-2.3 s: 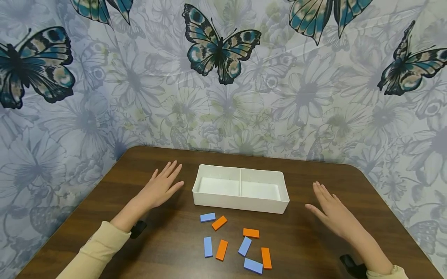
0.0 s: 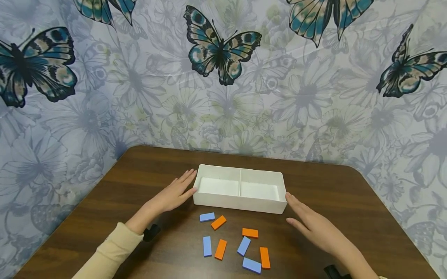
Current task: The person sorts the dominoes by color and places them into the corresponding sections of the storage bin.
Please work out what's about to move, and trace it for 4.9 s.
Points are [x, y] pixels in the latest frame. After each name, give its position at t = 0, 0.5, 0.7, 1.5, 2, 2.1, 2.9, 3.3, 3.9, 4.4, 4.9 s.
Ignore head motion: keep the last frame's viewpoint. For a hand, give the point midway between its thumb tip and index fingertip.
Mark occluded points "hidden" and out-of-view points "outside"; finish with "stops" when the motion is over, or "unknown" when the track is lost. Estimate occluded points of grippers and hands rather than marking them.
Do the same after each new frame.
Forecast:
orange domino: [265, 257] [265, 257] [265, 257] [265, 262] [266, 267] [266, 265] [266, 259] [268, 253] [266, 245] [266, 229] [257, 187]
right hand: [287, 208] [271, 226] [267, 237] [259, 262] [260, 264] [260, 264] [258, 259] [262, 253] [263, 238] [264, 220] [257, 181]

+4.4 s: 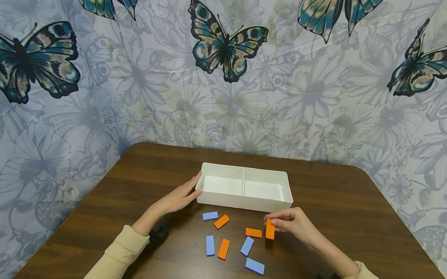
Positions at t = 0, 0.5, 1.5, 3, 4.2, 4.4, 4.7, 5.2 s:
orange domino: [270, 229] [261, 187] [248, 194] stops
right hand: [269, 221] [261, 181] [249, 192] [247, 196] [254, 218] [252, 223] [252, 228] [252, 232]

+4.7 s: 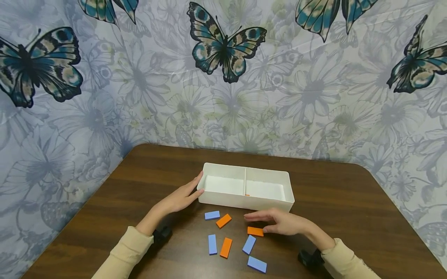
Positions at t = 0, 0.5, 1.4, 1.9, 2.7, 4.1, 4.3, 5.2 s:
orange domino: [256, 232] [256, 232] [254, 233] [253, 229] [259, 208] [262, 192] [263, 193] [261, 196]
right hand: [253, 226] [253, 231] [252, 235] [250, 230] [256, 208] [258, 188] [258, 188] [258, 193]

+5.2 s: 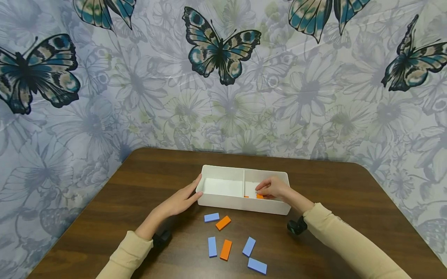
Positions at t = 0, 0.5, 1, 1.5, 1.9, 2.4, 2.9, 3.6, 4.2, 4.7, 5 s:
right hand: [257, 194] [256, 198] [256, 198] [255, 197] [256, 196] [256, 197] [259, 201] [256, 201] [253, 197] [252, 196] [257, 183]

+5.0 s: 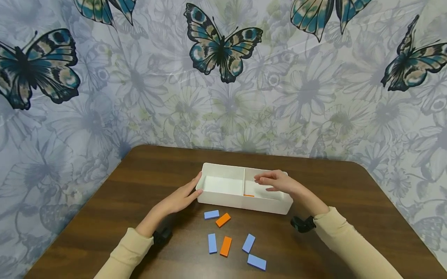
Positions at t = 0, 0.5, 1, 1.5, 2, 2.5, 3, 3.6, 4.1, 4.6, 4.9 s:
orange domino: [226, 246] [226, 246] [226, 246] [226, 246] [226, 246] [225, 243] [227, 243] [226, 243] [228, 234] [238, 216] [246, 203]
right hand: [257, 181] [243, 199] [227, 230] [223, 242] [222, 241] [220, 239] [222, 237] [221, 240] [224, 231] [236, 214] [245, 202]

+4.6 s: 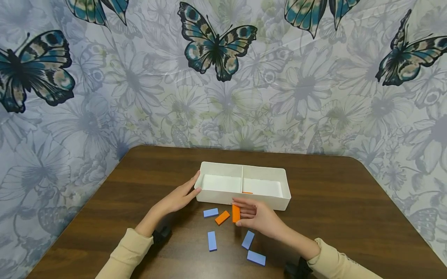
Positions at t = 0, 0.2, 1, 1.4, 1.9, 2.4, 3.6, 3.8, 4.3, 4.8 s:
orange domino: [236, 213] [244, 200] [258, 183] [257, 189] [257, 190] [258, 192] hidden hidden [256, 194] [255, 194]
right hand: [234, 212] [243, 199] [256, 182] [256, 189] stops

